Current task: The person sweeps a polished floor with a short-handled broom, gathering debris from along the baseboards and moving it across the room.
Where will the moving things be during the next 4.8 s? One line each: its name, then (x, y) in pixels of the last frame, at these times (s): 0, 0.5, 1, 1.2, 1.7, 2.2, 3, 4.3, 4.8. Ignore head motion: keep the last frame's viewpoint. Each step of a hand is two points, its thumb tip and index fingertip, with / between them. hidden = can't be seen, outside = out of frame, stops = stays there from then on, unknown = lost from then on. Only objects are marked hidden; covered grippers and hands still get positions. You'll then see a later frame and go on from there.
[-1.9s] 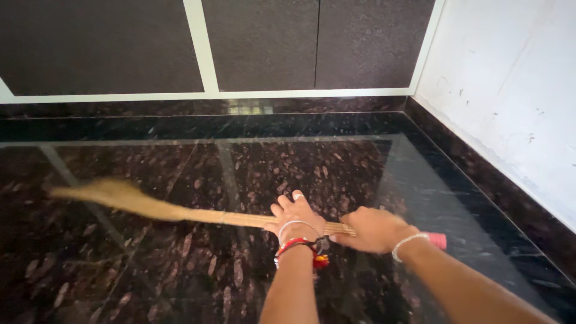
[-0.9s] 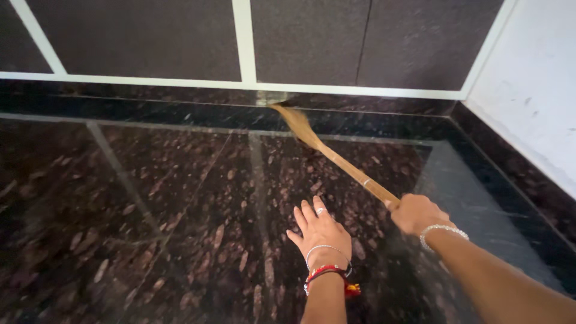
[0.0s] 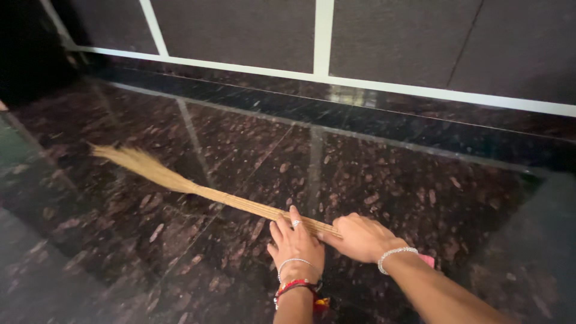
grass broom with pink handle: (234, 202) (289, 144) (343, 176) (299, 185) (219, 215) (291, 155) (266, 190) (132, 179) (247, 268)
left hand: (315, 243)/(290, 208) (267, 238)/(244, 204) (290, 232)/(275, 197) (291, 229)/(278, 195) (265, 229)/(249, 209) (297, 251)/(291, 250) (299, 245)/(290, 232) (148, 232)/(141, 243) (121, 291)/(114, 293)
right hand: (321, 236)/(341, 240) (357, 205)/(370, 217) (376, 218)/(397, 242) (364, 231)/(389, 249) (349, 244)/(370, 251) (350, 211)/(370, 223) (322, 239)/(337, 255) (268, 210)/(277, 216) (273, 223)/(290, 230)

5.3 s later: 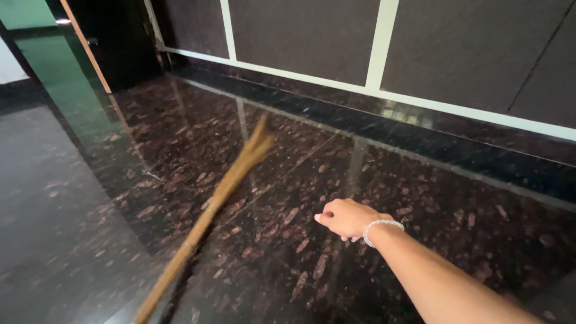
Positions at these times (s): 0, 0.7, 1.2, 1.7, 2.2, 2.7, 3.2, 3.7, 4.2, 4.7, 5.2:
grass broom with pink handle: (200, 227) (158, 179) (259, 131) (376, 154) (332, 159) (228, 175) (294, 135) (354, 158) (255, 168) (220, 172) (342, 144)
left hand: (144, 269)/(138, 287) (175, 205)/(186, 227) (276, 139)/(268, 147) (281, 181)/(274, 168) (280, 196)/(263, 181) (274, 181)/(259, 177) (274, 180)/(258, 173) (274, 189)/(259, 173) (272, 196)/(258, 173) (273, 176)/(258, 168) (267, 177)/(254, 160)
right hand: (316, 216)/(328, 225) (278, 204)/(284, 217) (284, 170)/(301, 192) (374, 188)/(379, 201) (355, 203)/(365, 213) (305, 209)/(321, 209) (336, 185)/(347, 193) (363, 192)/(373, 205) (317, 210)/(335, 215) (312, 208)/(331, 209) (348, 186)/(350, 207)

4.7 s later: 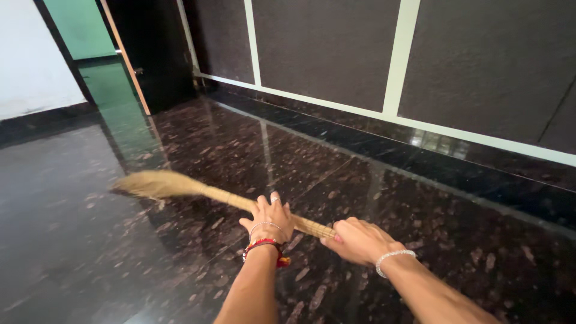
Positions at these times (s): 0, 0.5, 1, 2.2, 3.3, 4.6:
grass broom with pink handle: (236, 201) (359, 177) (349, 206) (388, 191) (251, 155) (250, 171)
left hand: (288, 206)/(274, 196) (281, 206)/(270, 188) (327, 210)/(316, 190) (309, 192)/(293, 171) (259, 202)/(243, 183) (226, 211)/(217, 191)
right hand: (324, 242)/(344, 244) (364, 221)/(365, 243) (374, 260)/(386, 271) (408, 232)/(422, 254) (322, 187)/(343, 196) (301, 198)/(316, 201)

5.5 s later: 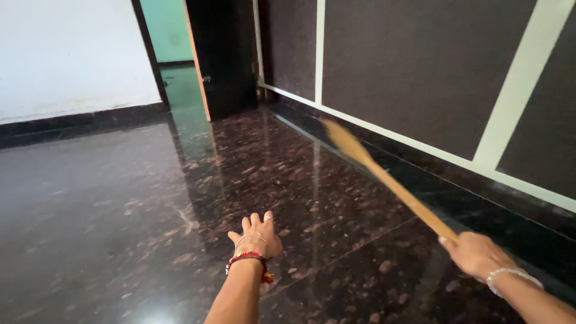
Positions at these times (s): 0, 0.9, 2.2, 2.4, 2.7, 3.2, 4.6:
grass broom with pink handle: (396, 187) (299, 208) (305, 248) (317, 233) (350, 232) (312, 198) (275, 204)
left hand: (272, 243)/(268, 216) (278, 249)/(272, 223) (295, 249)/(277, 219) (308, 246)/(295, 215) (321, 244)/(302, 207) (315, 247)/(305, 209) (255, 257)/(242, 223)
right hand: (441, 239)/(462, 260) (360, 257)/(382, 271) (390, 286)/(428, 300) (408, 283)/(447, 305) (399, 285)/(426, 312) (373, 245)/(395, 253) (329, 239)/(341, 245)

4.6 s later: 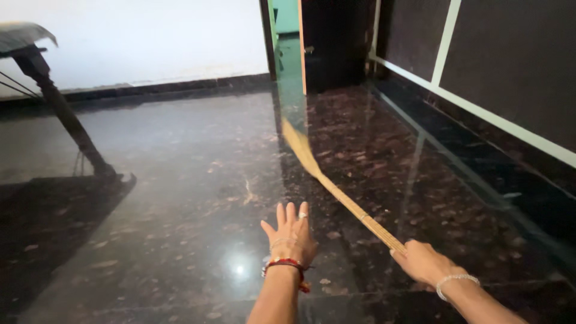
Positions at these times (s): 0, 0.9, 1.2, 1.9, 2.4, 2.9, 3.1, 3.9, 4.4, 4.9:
grass broom with pink handle: (340, 195) (368, 194) (332, 199) (260, 229) (328, 199) (228, 235) (209, 270) (268, 197) (186, 253) (217, 219)
left hand: (307, 242)/(302, 205) (307, 242)/(302, 201) (309, 234)/(300, 192) (321, 244)/(307, 199) (309, 251)/(300, 208) (309, 225)/(299, 198) (310, 226)/(301, 199) (302, 230)/(298, 199) (293, 230)/(291, 196) (292, 239)/(287, 199)
right hand: (391, 249)/(404, 259) (439, 248)/(456, 264) (441, 245)/(457, 262) (410, 283)/(420, 289) (385, 246)/(403, 265) (364, 270)/(390, 282) (348, 284)/(378, 287) (347, 247)/(363, 259) (322, 267)/(345, 268) (305, 250)/(320, 252)

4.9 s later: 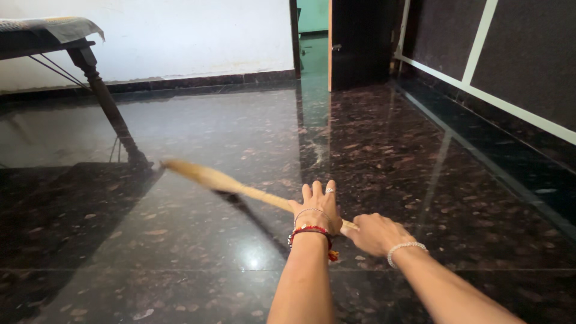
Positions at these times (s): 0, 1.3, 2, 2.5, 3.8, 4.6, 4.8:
grass broom with pink handle: (265, 197) (371, 244) (375, 178) (267, 220) (218, 230) (298, 182) (322, 173)
left hand: (334, 218)/(330, 182) (359, 236)/(355, 200) (351, 226)/(348, 190) (332, 205)/(325, 166) (338, 205)/(331, 166) (300, 225)/(291, 194) (302, 221)/(287, 193)
right hand: (345, 230)/(359, 233) (531, 296)/(561, 322) (445, 231)/(470, 255) (391, 231)/(419, 232) (360, 246)/(387, 243) (364, 222)/(381, 226) (378, 207)/(395, 217)

